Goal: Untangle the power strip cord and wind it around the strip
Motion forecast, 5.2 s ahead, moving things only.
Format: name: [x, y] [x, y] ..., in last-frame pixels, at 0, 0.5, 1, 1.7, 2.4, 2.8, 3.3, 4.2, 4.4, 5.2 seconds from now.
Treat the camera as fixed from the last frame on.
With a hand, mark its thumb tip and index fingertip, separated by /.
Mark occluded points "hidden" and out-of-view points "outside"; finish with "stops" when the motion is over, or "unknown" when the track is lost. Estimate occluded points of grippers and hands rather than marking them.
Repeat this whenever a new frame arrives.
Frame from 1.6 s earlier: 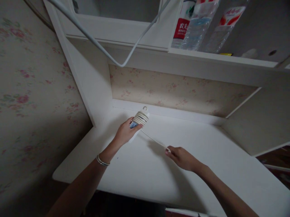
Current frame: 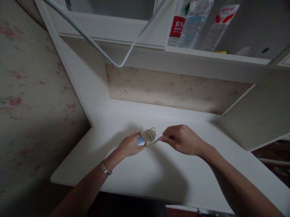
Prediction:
white power strip with cord: [144, 139] [154, 166] [155, 147] [151, 139] [160, 158] [161, 160] [161, 160] [157, 149] [158, 145] [185, 135]
left hand: [143, 145]/[143, 137] [149, 171]/[153, 163] [151, 153]/[151, 143] [149, 144]/[148, 137] [154, 163]/[157, 154] [159, 174]/[160, 155] [160, 171]/[162, 152] [157, 156]/[153, 142] [159, 151]/[154, 140] [167, 151]/[169, 147]
right hand: [159, 139]/[165, 143] [160, 138]/[164, 136] unknown

